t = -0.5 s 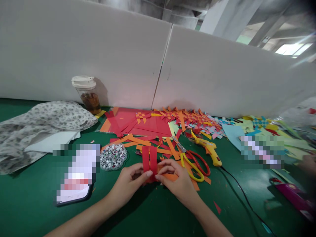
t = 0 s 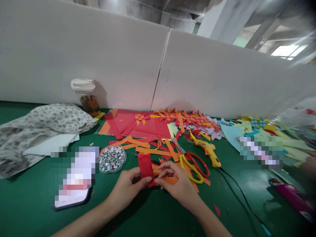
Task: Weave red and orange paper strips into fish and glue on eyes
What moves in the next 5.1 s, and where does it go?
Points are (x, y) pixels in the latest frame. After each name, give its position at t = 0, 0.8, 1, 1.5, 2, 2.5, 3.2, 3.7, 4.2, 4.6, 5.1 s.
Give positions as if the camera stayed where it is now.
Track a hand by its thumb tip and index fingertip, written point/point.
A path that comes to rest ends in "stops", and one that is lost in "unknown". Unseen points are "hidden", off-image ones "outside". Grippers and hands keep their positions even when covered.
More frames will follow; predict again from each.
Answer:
woven red and orange paper piece: (148, 172) (158, 222) outside outside (161, 232) (158, 226) (141, 173) (158, 229) (166, 215) (150, 192) (150, 183)
short folded orange paper strip: hidden hidden hidden hidden hidden hidden hidden (154, 189) (161, 175) (155, 173) (162, 186)
left hand: (152, 178)/(154, 179) (158, 215)/(163, 218) (154, 218)/(166, 224) (154, 215)/(166, 220) (154, 210)/(165, 217) (154, 209)/(163, 213) (150, 178)/(152, 178) (156, 225)/(167, 224) (161, 228)/(159, 228) (144, 204)/(143, 198) (136, 171)/(141, 166)
right hand: (156, 180)/(158, 171) (159, 142)/(161, 145) (162, 133)/(164, 136) (191, 144)/(192, 146) (194, 166)/(196, 165) (176, 151)/(174, 147) (178, 156)/(175, 148) (154, 188)/(150, 179) (158, 177)/(170, 187) (160, 166)/(162, 160) (176, 156)/(174, 152)

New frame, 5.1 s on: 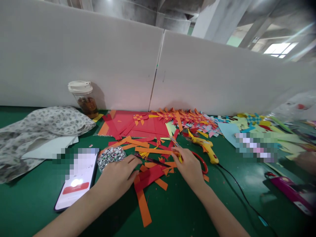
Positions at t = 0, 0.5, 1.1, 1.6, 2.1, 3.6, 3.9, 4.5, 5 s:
long orange paper strip: (155, 151) (155, 152) (159, 152) (181, 161) (193, 139) (194, 134) (191, 137) (178, 135) (173, 143)
red paper strip: hidden hidden hidden hidden hidden hidden hidden (141, 117) (171, 167)
left hand: (137, 170)/(141, 165) (137, 172)/(142, 168) (141, 173)/(144, 174) (142, 180)/(149, 170) (141, 178)/(145, 174) (153, 175)/(154, 172) (157, 161)/(155, 163) (142, 122)/(145, 115) (170, 196)/(179, 179)
right hand: (175, 154)/(173, 150) (173, 155)/(168, 153) (180, 155)/(178, 150) (184, 150)/(183, 147) (185, 147)/(182, 149) (181, 150)/(179, 152) (180, 151)/(177, 153) (176, 154)/(174, 152) (163, 168)/(162, 152)

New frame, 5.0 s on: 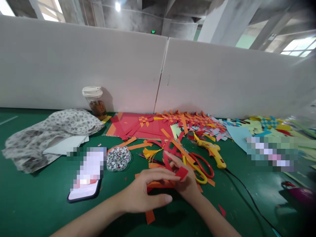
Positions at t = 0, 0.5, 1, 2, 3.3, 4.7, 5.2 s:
red paper strip: (174, 168) (162, 163) (169, 153) (153, 171) (160, 178) (161, 177) (158, 162)
left hand: (172, 195)/(180, 179) (157, 180)/(155, 163) (140, 149)/(141, 145) (157, 166)/(151, 173) (155, 166)/(159, 170) (155, 165)/(160, 168) (149, 157)/(152, 163)
right hand: (166, 169)/(165, 154) (165, 182)/(157, 177) (166, 167)/(168, 170) (157, 180)/(160, 182) (163, 169)/(162, 159) (161, 172)/(165, 170) (162, 168)/(164, 163)

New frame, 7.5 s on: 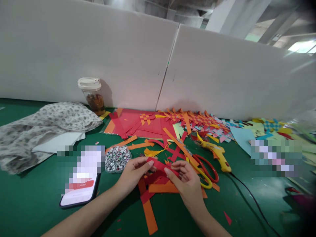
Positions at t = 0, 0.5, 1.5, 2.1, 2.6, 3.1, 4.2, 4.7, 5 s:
left hand: (154, 161)/(157, 165) (153, 160)/(157, 165) (150, 157)/(154, 158) (152, 159)/(152, 152) (152, 159)/(150, 159) (152, 160)/(150, 157) (151, 158)/(150, 159) (147, 157)/(146, 159) (147, 156)/(146, 158)
right hand: (167, 170)/(172, 167) (167, 169)/(173, 167) (173, 165)/(172, 160) (177, 163)/(184, 152) (177, 162)/(184, 156) (172, 166)/(178, 159) (172, 165)/(179, 160) (172, 165)/(172, 161) (172, 166)/(172, 159)

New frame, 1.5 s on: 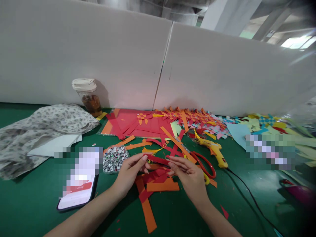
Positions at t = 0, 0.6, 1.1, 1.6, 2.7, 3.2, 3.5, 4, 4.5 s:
red paper strip: (159, 160) (159, 160) (159, 160) (159, 161) (159, 160) (158, 161) (158, 161) (159, 161) (163, 178)
left hand: (148, 156)/(152, 157) (150, 158)/(150, 152) (149, 159)/(147, 158) (149, 159)/(147, 156) (149, 157)/(147, 159) (145, 157)/(144, 158) (144, 156)/(144, 157) (145, 156)/(144, 157) (157, 169)/(157, 170)
right hand: (171, 164)/(169, 158) (175, 161)/(181, 150) (174, 160)/(181, 154) (169, 164)/(176, 157) (170, 164)/(176, 158) (170, 164)/(170, 160) (170, 164)/(169, 157) (174, 164)/(171, 157) (163, 175)/(163, 174)

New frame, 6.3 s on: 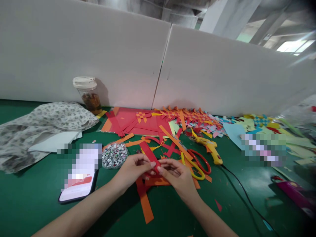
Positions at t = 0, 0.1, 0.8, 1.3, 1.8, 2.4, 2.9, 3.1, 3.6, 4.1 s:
long orange paper strip: (176, 143) (176, 143) (176, 143) (176, 143) (176, 143) (163, 149) (171, 169) (171, 169) hidden hidden
red paper strip: (151, 157) (149, 156) (150, 156) (144, 150) (145, 152) (144, 153) (144, 153) (141, 150) (135, 149) (135, 149)
scissors with red and yellow handles: (190, 159) (190, 159) (190, 159) (188, 158) (187, 155) (192, 146) (188, 151) (174, 166) (166, 173) (166, 173)
left hand: (157, 164)/(154, 167) (156, 162)/(152, 165) (156, 162)/(152, 166) (149, 155)/(145, 158) (149, 158)/(145, 161) (150, 158)/(145, 162) (149, 157)/(145, 161) (147, 154)/(144, 158) (145, 152)/(143, 155) (145, 154)/(143, 156)
right hand: (159, 169)/(158, 163) (159, 170)/(158, 164) (155, 174)/(160, 166) (190, 159)/(191, 155) (198, 158)/(195, 146) (200, 153)/(195, 136) (182, 152)/(187, 141) (169, 168)/(170, 149) (164, 177)/(162, 155) (163, 178)/(162, 156)

